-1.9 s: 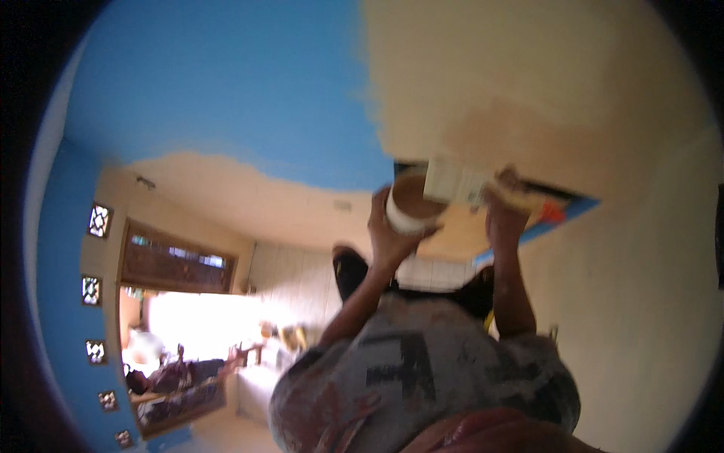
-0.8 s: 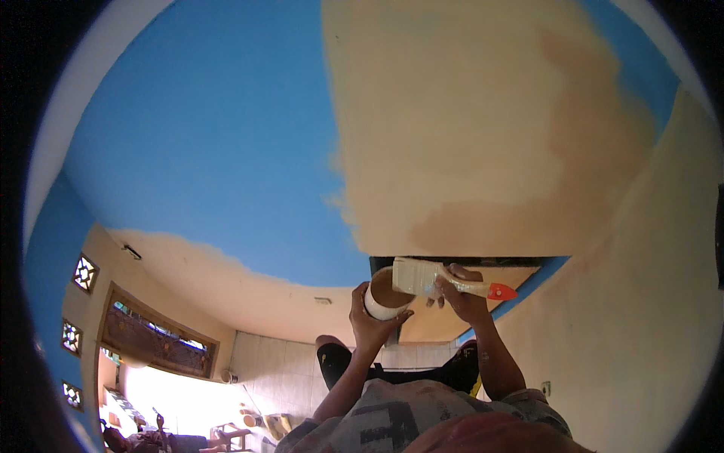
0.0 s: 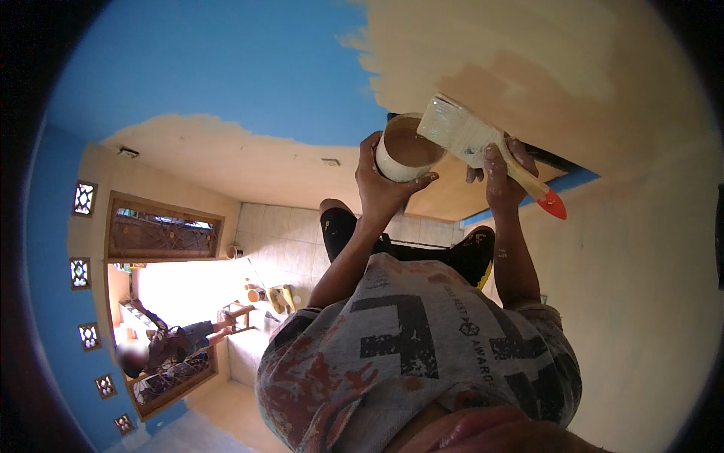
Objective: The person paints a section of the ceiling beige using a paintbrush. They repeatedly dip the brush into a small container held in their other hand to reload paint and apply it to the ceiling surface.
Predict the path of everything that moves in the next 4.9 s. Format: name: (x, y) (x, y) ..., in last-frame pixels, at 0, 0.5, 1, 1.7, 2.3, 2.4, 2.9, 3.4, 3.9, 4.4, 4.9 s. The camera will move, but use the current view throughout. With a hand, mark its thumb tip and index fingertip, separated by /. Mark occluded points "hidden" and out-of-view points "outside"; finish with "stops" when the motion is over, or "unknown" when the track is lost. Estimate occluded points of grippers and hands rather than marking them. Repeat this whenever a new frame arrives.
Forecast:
paintbrush with orange-tipped wooden handle: (489, 151) (476, 160) (480, 158) (480, 155) (486, 161) (492, 162) (489, 163) (494, 166) (551, 88) (636, 47) (634, 62)
left hand: (433, 174)/(388, 133) (432, 175)/(384, 135) (429, 173)/(387, 135) (433, 173)/(392, 135) (432, 177)/(394, 137) (433, 177)/(394, 137) (434, 176)/(394, 137) (433, 181)/(394, 139) (435, 180)/(397, 138) (428, 182)/(391, 143) (423, 185)/(389, 148)
right hand: (485, 144)/(483, 142) (460, 157)/(464, 153) (459, 155)/(462, 154) (466, 149)/(467, 149) (474, 151)/(473, 157) (475, 151)/(474, 155) (478, 151)/(478, 158) (478, 152)/(477, 158) (536, 72)/(535, 72) (632, 38)/(630, 40) (626, 46)/(630, 51)

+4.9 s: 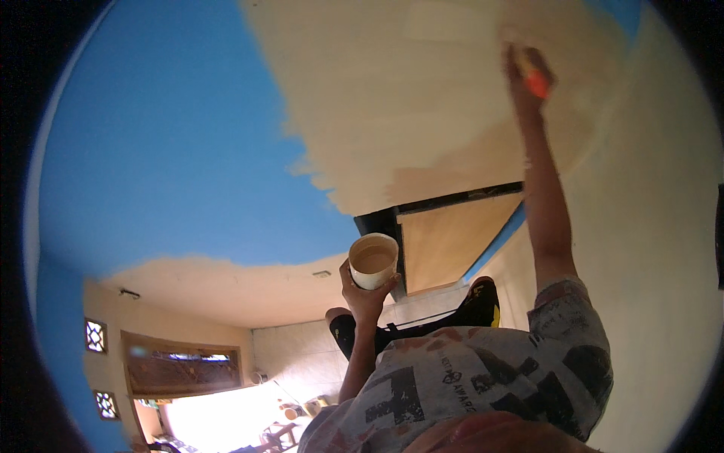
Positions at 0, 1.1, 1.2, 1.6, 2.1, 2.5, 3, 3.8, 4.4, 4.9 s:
small white paint cup: (373, 260) (365, 259) (363, 260) (365, 264) (368, 260) (366, 260) (374, 261) (363, 261) (370, 247) (355, 249)
paintbrush with orange-tipped wooden handle: (521, 59) (542, 66) (470, 47) (544, 78) (483, 35) (550, 56) (556, 63) (596, 94) (461, 117) (370, 189)
left hand: (397, 275)/(357, 255) (390, 273)/(352, 253) (386, 275)/(348, 255) (389, 278)/(352, 259) (392, 274)/(355, 255) (390, 275)/(353, 255) (398, 276)/(361, 255) (387, 276)/(351, 257) (396, 263)/(347, 239) (390, 265)/(326, 239)
right hand: (508, 49)/(514, 50) (531, 55)/(525, 49) (444, 37)/(438, 34) (528, 67)/(526, 68) (461, 19)/(454, 23) (531, 41)/(529, 46) (542, 50)/(548, 55) (589, 81)/(588, 82) (453, 119)/(455, 115) (364, 223)/(354, 196)

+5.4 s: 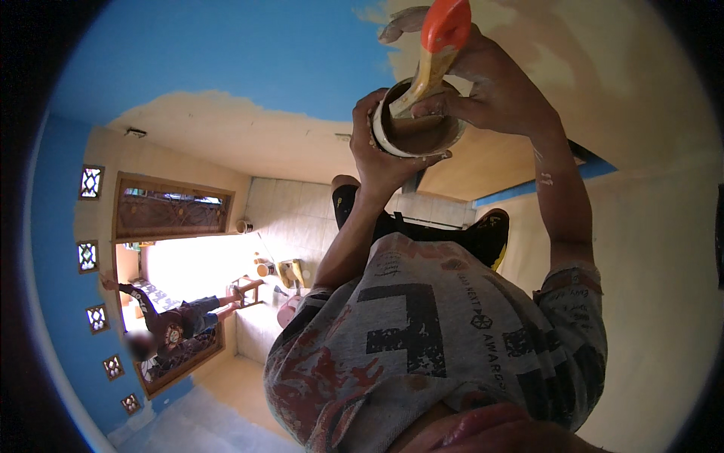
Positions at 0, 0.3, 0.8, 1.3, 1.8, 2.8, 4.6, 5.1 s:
small white paint cup: (417, 119) (415, 121) (416, 116) (420, 118) (426, 111) (379, 110) (369, 127) (374, 124)
paintbrush with orange-tipped wooden handle: (429, 72) (420, 79) (498, 60) (509, 107) (529, 115) hidden hidden hidden
left hand: (452, 154)/(386, 91) (449, 152)/(382, 93) (449, 147)/(387, 95) (450, 142)/(399, 97) (453, 139)/(403, 95) (411, 133)/(359, 102) (397, 150)/(353, 118) (402, 145)/(359, 114)
right hand: (429, 114)/(419, 82) (414, 117)/(407, 84) (485, 70)/(486, 41) (489, 97)/(502, 107) (502, 100)/(513, 112) unknown

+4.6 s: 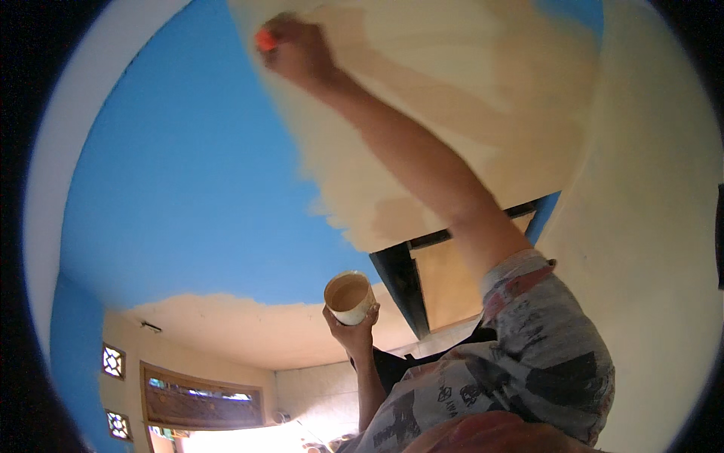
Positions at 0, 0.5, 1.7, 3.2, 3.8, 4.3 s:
small white paint cup: (350, 297) (352, 293) (361, 298) (394, 278) (392, 286) (391, 290)
paintbrush with orange-tipped wooden handle: (269, 40) (566, 34) (585, 65) (421, 227) (391, 270) (395, 258)
left hand: (377, 305)/(336, 294) (378, 300)/(339, 290) (389, 308)/(347, 293) (424, 293)/(368, 267) (421, 294)/(372, 273) (419, 297)/(371, 275)
right hand: (260, 46)/(267, 40) (553, 24)/(561, 39) (572, 48)/(574, 59) (410, 256)/(402, 230) (398, 297)/(388, 275) (396, 284)/(385, 253)

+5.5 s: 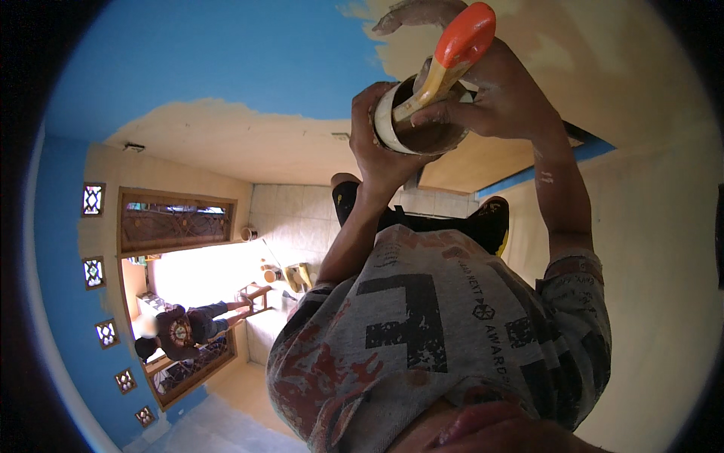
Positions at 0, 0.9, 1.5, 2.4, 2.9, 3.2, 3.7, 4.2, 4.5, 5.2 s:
small white paint cup: (419, 118) (409, 108) (390, 106) (394, 112) (409, 114) (402, 114) (391, 113) (398, 117) (379, 124) (418, 112)
paintbrush with orange-tipped wooden handle: (437, 82) (494, 90) hidden hidden hidden hidden hidden hidden hidden (631, 132)
left hand: (449, 139)/(386, 87) (437, 129)/(385, 91) (421, 125)/(370, 97) (421, 133)/(377, 103) (433, 139)/(389, 103) (427, 137)/(385, 103) (418, 135)/(373, 106) (425, 141)/(380, 107) (409, 143)/(365, 114) (442, 141)/(401, 100)
right hand: (426, 122)/(421, 83) (477, 84)/(481, 88) unknown

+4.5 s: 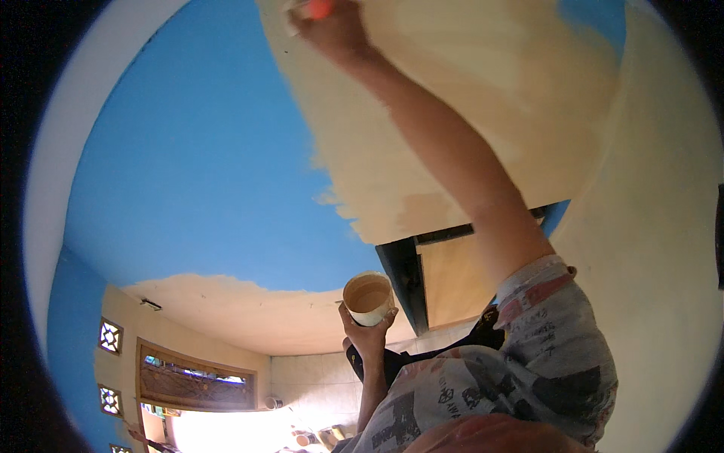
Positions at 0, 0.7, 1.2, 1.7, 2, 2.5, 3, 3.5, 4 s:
small white paint cup: (369, 299) (396, 282) (398, 277) (385, 281) (384, 282) (385, 279) (384, 279) (386, 278) (389, 274)
paintbrush with orange-tipped wooden handle: (308, 10) (573, 194) (478, 196) (386, 245) (384, 250) (396, 240) (433, 242) (441, 257) (449, 253)
left hand: (395, 308)/(357, 294) (420, 298)/(381, 276) (424, 294)/(374, 269) (416, 296)/(353, 268) (412, 292)/(357, 270) (415, 291)/(358, 268) (414, 286)/(364, 267) (416, 286)/(369, 266) (416, 285)/(369, 265)
right hand: (294, 17)/(298, 14) (568, 186)/(567, 186) (473, 202)/(472, 187) (385, 271)/(376, 243) (384, 277)/(375, 249) (389, 262)/(381, 232) (428, 243)/(429, 235) (424, 262)/(435, 258) (430, 253)/(437, 249)

